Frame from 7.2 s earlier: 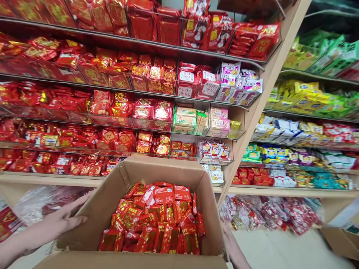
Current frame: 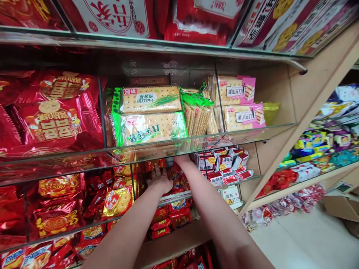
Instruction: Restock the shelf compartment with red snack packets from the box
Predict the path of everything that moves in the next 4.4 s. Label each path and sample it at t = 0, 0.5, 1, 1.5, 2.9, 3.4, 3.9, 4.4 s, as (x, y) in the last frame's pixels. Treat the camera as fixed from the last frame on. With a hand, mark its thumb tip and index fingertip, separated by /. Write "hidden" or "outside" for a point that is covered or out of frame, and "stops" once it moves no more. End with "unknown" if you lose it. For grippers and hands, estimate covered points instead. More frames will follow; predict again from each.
left hand: (171, 180)/(165, 169) (168, 180)/(163, 177) (166, 178)/(160, 168) (165, 176)/(155, 163) (165, 181)/(158, 167) (161, 184)/(161, 181) (165, 189)/(166, 190) (163, 189)/(165, 191)

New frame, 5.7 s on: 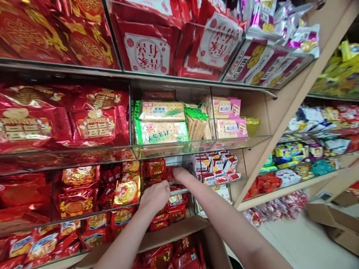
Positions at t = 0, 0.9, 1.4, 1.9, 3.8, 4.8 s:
red and gold snack packet: hidden (174, 180) (158, 168) (158, 168) hidden hidden
left hand: (171, 186)/(170, 190) (167, 180)/(162, 174) (167, 188)/(162, 178) (166, 183)/(161, 177) (169, 178)/(166, 169) outside
right hand: (171, 178)/(174, 176) (178, 178)/(177, 176) (161, 167)/(163, 164) (159, 169)/(161, 166) (171, 162)/(169, 159) outside

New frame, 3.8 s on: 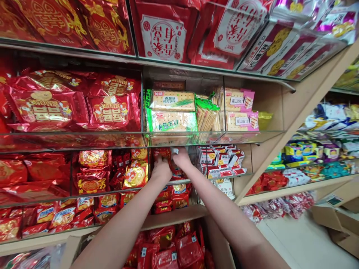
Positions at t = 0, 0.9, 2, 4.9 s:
small stack of red snack packets: hidden outside (165, 263) outside
left hand: (171, 166)/(168, 158) outside/(147, 268) (170, 265)/outside outside
right hand: (173, 151)/(171, 147) outside/(161, 259) (178, 265)/(172, 238) outside

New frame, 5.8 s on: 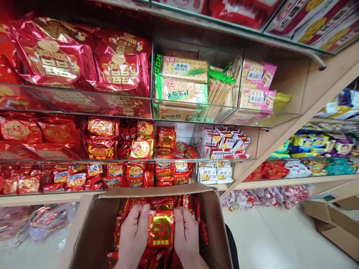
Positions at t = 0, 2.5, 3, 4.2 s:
cardboard box of red snack packets: (154, 233) (153, 222) (157, 218) (157, 218)
red and gold snack packet: hidden hidden (168, 218) (175, 203)
left hand: (148, 206)/(148, 218) (102, 193)/(99, 192) (164, 199)/(167, 201) (167, 221)/(165, 203)
right hand: (177, 212)/(171, 216) (185, 227)/(180, 225) (169, 209)/(172, 201) (178, 204)/(178, 202)

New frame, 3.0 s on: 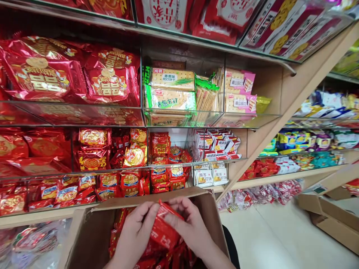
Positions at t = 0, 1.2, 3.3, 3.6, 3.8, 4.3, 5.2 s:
cardboard box of red snack packets: (151, 234) (151, 234) (148, 212) (151, 208) (151, 208) (156, 216) (145, 248)
red and gold snack packet: (165, 227) (171, 211) (178, 145) (177, 143) (176, 142) (175, 139) (175, 139)
left hand: (160, 207)/(163, 209) (164, 230)/(162, 211) (108, 195)/(110, 198) (108, 197)/(109, 197) (108, 195)/(109, 196) (109, 196)/(110, 196) (148, 227)/(150, 212)
right hand: (165, 218)/(168, 209) (174, 211)/(175, 209) (177, 138)/(179, 137) (176, 139)/(179, 138) (174, 135)/(177, 134) (172, 224)/(162, 217) (192, 234)/(189, 219)

